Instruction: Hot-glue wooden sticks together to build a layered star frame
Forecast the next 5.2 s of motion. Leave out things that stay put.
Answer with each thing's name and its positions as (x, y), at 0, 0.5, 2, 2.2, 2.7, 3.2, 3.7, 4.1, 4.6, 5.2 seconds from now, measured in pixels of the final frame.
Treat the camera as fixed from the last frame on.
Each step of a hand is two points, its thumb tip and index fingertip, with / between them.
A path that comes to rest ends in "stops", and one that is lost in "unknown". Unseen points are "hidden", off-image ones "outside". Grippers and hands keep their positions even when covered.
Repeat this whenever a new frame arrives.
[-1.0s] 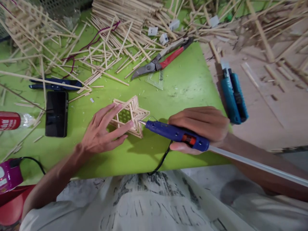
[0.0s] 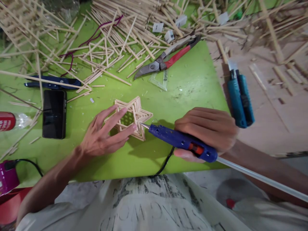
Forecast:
blue hot glue gun: (184, 142) (182, 142) (177, 141) (177, 141) (177, 141) (178, 140) (177, 141) (176, 141) (182, 138) (183, 136)
right hand: (174, 151)/(176, 138) (166, 147)/(176, 138) (168, 149)/(176, 138) (165, 148)/(173, 136) (167, 149)/(173, 136) (163, 150)/(171, 135) (160, 150)/(169, 135) (161, 149)/(169, 136) (164, 148)/(173, 134) (165, 145)/(175, 133)

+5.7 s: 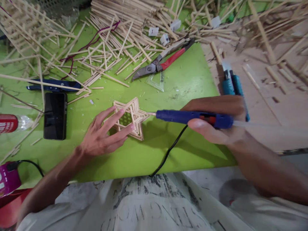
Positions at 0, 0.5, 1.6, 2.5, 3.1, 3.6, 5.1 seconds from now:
blue hot glue gun: (195, 118) (198, 116) (200, 112) (197, 115) (195, 117) (192, 120) (189, 138)
left hand: (121, 135)/(132, 127) (122, 134)/(132, 126) (121, 137)/(112, 103) (124, 136)/(114, 106) (125, 134)/(117, 112) (125, 134)/(118, 113) (127, 133)/(122, 109)
right hand: (186, 123)/(183, 123) (203, 107)/(188, 114) (211, 100)/(184, 119) (210, 103)/(184, 122) unknown

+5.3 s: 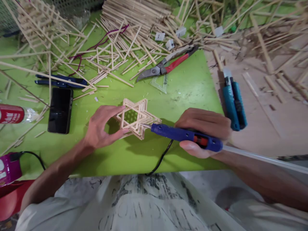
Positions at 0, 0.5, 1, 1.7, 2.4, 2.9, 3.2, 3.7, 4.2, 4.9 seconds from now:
blue hot glue gun: (187, 137) (184, 138) (182, 137) (181, 140) (180, 140) (180, 142) (181, 141) (181, 141) (182, 143) (193, 140)
right hand: (178, 141)/(179, 136) (173, 140)/(177, 137) (172, 140)/(177, 137) (168, 144)/(175, 138) (169, 147)/(174, 138) (164, 147)/(175, 139) (168, 148)/(175, 139) (168, 148)/(175, 139) (165, 153)/(176, 140) (176, 150)/(180, 139)

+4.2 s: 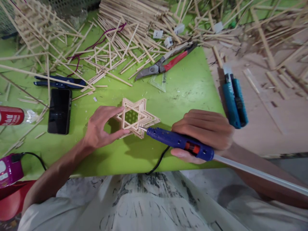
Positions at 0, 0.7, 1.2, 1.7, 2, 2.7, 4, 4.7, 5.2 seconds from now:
blue hot glue gun: (181, 142) (192, 139) (201, 138) (202, 130) (200, 131) (199, 132) (188, 135) (186, 134) (185, 136)
left hand: (131, 132)/(127, 108) (130, 132)/(127, 108) (128, 130)/(120, 106) (130, 142)/(116, 101) (118, 131)/(123, 106) (124, 133)/(122, 108) (126, 134)/(125, 113) stops
right hand: (164, 152)/(175, 139) (174, 149)/(179, 138) (201, 145)/(182, 139) (199, 135)/(181, 134) (199, 136)/(182, 135) (189, 137)/(179, 131) (176, 138)/(180, 135) (176, 137)/(180, 134) (173, 140)/(177, 135)

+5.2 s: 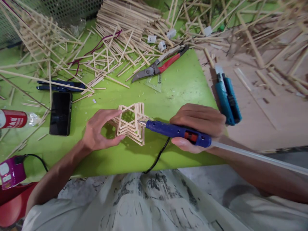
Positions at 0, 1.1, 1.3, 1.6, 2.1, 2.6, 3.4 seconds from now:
blue hot glue gun: (179, 133) (179, 132) (179, 133) (179, 133) (179, 132) (180, 132) (186, 128)
right hand: (167, 137)/(172, 133) (168, 137)/(172, 131) (168, 137)/(172, 131) (168, 137)/(170, 131) (169, 138)/(169, 130) (169, 138)/(170, 130) (177, 131)/(178, 127)

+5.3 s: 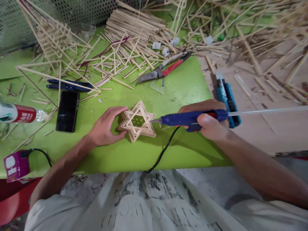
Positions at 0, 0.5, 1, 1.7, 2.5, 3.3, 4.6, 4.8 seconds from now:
layered wooden stick star frame: (138, 122) (131, 118) (131, 117) (135, 118) (137, 121) (135, 125) (125, 114) (122, 110)
blue hot glue gun: (194, 119) (196, 118) (197, 117) (198, 116) hidden (184, 97) (203, 95) (203, 98)
left hand: (125, 130)/(127, 108) (127, 130)/(118, 106) (130, 135)/(122, 118) (129, 135)/(122, 107) (125, 132)/(123, 110) (126, 135)/(125, 112) (111, 114)/(118, 106) (103, 110)/(117, 100)

